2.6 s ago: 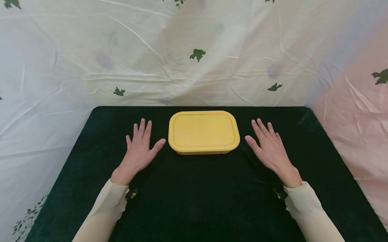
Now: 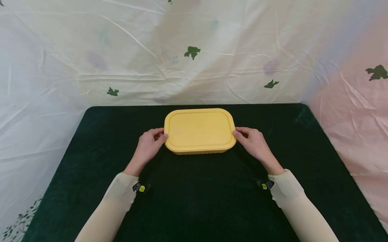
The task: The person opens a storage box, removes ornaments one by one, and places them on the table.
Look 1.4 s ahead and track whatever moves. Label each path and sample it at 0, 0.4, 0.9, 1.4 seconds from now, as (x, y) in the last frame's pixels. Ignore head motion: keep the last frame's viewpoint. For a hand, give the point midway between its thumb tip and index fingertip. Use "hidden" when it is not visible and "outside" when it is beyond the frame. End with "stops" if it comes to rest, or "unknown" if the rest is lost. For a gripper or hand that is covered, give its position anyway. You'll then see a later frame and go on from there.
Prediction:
yellow plastic lid: (200, 130) (200, 127) (196, 127) (182, 129)
left hand: (167, 131) (166, 130) (160, 129) (144, 133)
right hand: (234, 130) (235, 128) (232, 128) (220, 132)

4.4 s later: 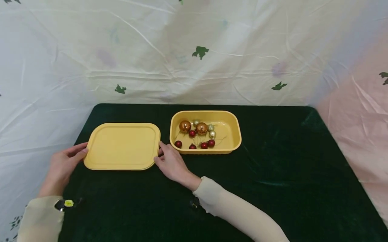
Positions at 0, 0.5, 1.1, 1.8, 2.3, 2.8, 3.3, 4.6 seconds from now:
left hand: (88, 145) (92, 151) (91, 149) (130, 131) (162, 133) (175, 133) unknown
right hand: (157, 150) (158, 157) (158, 156) (175, 156) (198, 144) (206, 133) (203, 126) (200, 127)

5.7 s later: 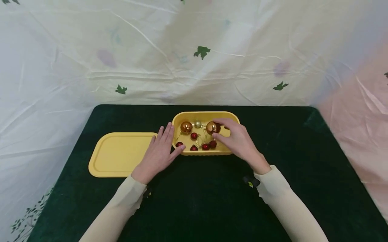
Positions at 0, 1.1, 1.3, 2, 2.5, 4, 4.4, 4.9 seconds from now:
large copper ball ornament: (212, 128) (255, 138) (259, 142) (253, 150) (252, 151) hidden hidden hidden
right hand: (213, 128) (258, 138) (262, 142) (255, 150) (255, 151) (232, 136) (221, 135) (215, 134)

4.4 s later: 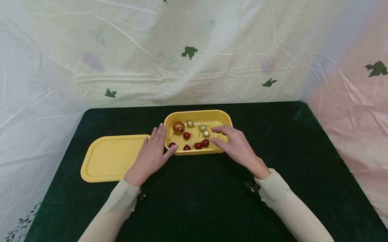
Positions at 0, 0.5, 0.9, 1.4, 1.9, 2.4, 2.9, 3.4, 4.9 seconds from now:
small red ball ornament: (206, 143) (206, 143) (206, 143) (205, 142) (204, 143) (204, 140) (209, 136) (220, 136) (256, 143)
right hand: (212, 134) (206, 134) (202, 137) (202, 141) (203, 143) (202, 139) (208, 136) (220, 136) (257, 142)

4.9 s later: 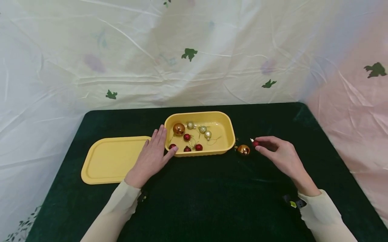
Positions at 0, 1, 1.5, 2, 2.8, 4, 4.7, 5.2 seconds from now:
right hand: (256, 143) (255, 149) (255, 149) (252, 140) (214, 131) (199, 127) stops

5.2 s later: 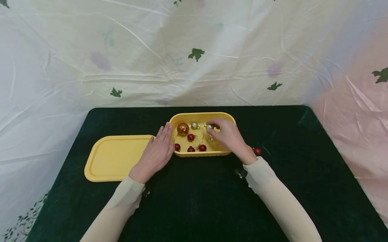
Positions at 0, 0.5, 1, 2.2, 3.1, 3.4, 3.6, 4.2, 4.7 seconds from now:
small glittery gold ornament: (210, 127) (222, 128) (234, 130) (261, 139) (268, 146) (268, 148) stops
right hand: (207, 127) (220, 129) (234, 130) (260, 138) (267, 144) (267, 147) (266, 147) stops

